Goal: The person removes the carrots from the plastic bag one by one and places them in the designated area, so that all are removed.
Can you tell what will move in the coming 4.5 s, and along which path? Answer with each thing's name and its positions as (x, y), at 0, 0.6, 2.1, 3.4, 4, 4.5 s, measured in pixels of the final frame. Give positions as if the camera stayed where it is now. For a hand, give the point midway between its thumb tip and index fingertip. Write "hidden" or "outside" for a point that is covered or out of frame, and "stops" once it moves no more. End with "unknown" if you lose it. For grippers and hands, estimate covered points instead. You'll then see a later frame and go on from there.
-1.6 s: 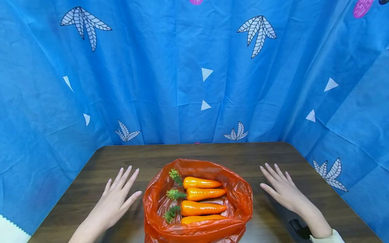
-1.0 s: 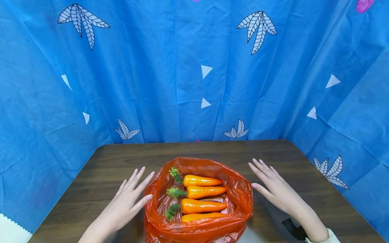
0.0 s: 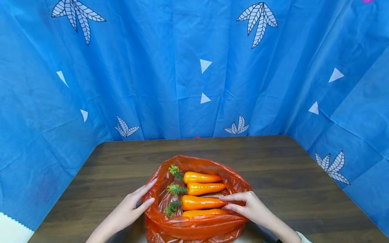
orange carrot with green top: (201, 213) (201, 213) (200, 212) (209, 200) (214, 191) (216, 188)
left hand: (154, 192) (155, 198) stops
right hand: (224, 205) (214, 217) (213, 214) (224, 202) (230, 195) (232, 191)

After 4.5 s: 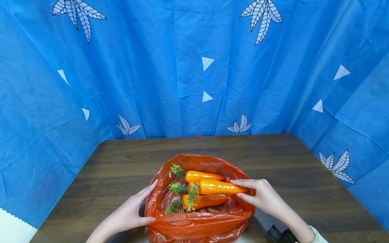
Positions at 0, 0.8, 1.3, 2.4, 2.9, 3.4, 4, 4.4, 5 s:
orange carrot with green top: (218, 188) (231, 173) (239, 166) (250, 158) (253, 158) (254, 160) (252, 163) (251, 166) (251, 168)
right hand: (234, 191) (248, 179) (256, 172) (265, 166) (268, 166) (269, 168) (266, 171) (265, 174) (265, 176)

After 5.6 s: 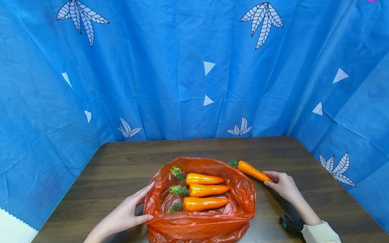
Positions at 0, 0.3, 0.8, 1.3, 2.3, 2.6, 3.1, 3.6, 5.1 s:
right hand: (265, 180) (265, 182) (265, 181) (266, 180) (249, 170) (231, 180) (216, 195) (211, 200) (205, 206)

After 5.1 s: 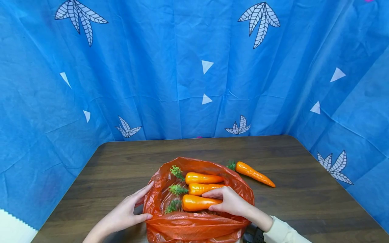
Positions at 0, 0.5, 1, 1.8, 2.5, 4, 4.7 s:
orange carrot with green top: (201, 203) (201, 199) (201, 194) (203, 192) (205, 190) (211, 183) (215, 177)
right hand: (205, 204) (206, 200) (207, 196) (209, 194) (212, 191) (218, 185) (224, 181)

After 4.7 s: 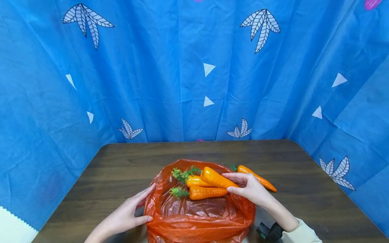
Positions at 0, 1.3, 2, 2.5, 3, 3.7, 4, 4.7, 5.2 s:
orange carrot with green top: (216, 180) (228, 171) (237, 166) (244, 164) (252, 162) (258, 161) (258, 162) (259, 164) (259, 165)
right hand: (225, 183) (238, 175) (246, 171) (253, 170) (262, 168) (267, 166) (267, 166) stops

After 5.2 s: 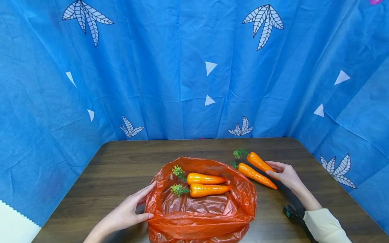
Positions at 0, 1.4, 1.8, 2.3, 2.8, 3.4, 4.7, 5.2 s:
right hand: (267, 167) (266, 171) (266, 171) (267, 169) (270, 164) (256, 161) (214, 188) (211, 197)

